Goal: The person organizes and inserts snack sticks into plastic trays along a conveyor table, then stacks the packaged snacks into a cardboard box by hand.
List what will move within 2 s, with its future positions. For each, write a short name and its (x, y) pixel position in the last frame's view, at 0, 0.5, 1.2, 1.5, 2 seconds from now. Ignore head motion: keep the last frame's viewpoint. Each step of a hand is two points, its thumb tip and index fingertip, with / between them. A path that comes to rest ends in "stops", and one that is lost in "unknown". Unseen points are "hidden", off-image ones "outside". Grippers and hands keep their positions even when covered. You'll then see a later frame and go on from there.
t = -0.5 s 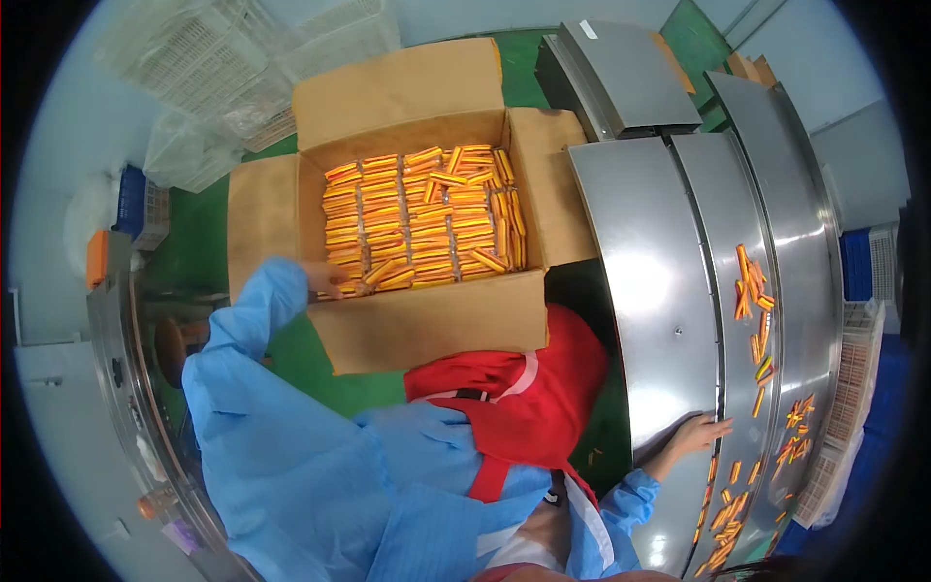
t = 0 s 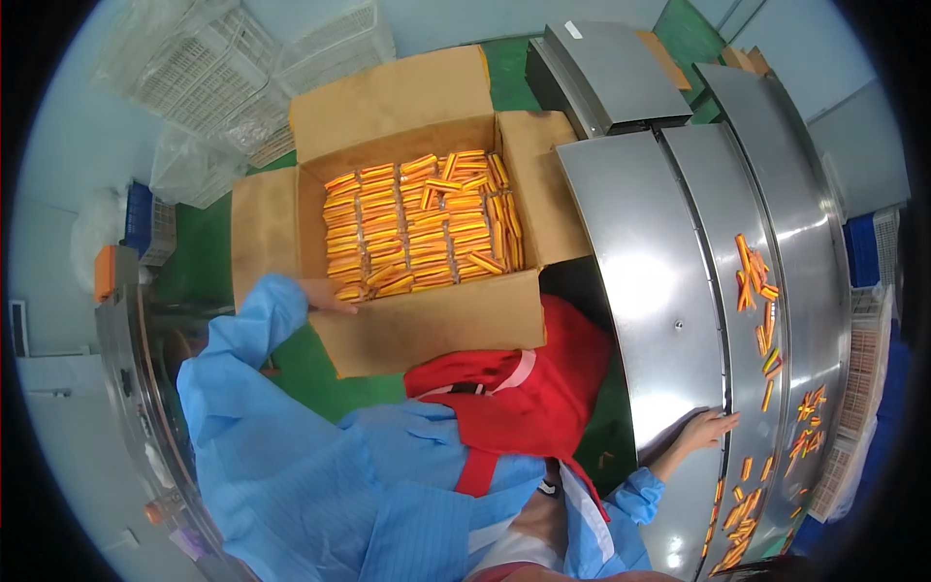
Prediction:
wrapped pack of orange snack sticks: (349, 292) (572, 294) (731, 359) (730, 349) (727, 363)
left hand: (354, 310)/(346, 290) (552, 314)/(571, 293) (647, 351)/(654, 348) (654, 347)/(662, 340) (652, 348)/(662, 341)
right hand: (718, 413)/(739, 414) (647, 374)/(698, 337) (726, 367)/(737, 361) (726, 359)/(736, 353) (719, 374)/(730, 366)

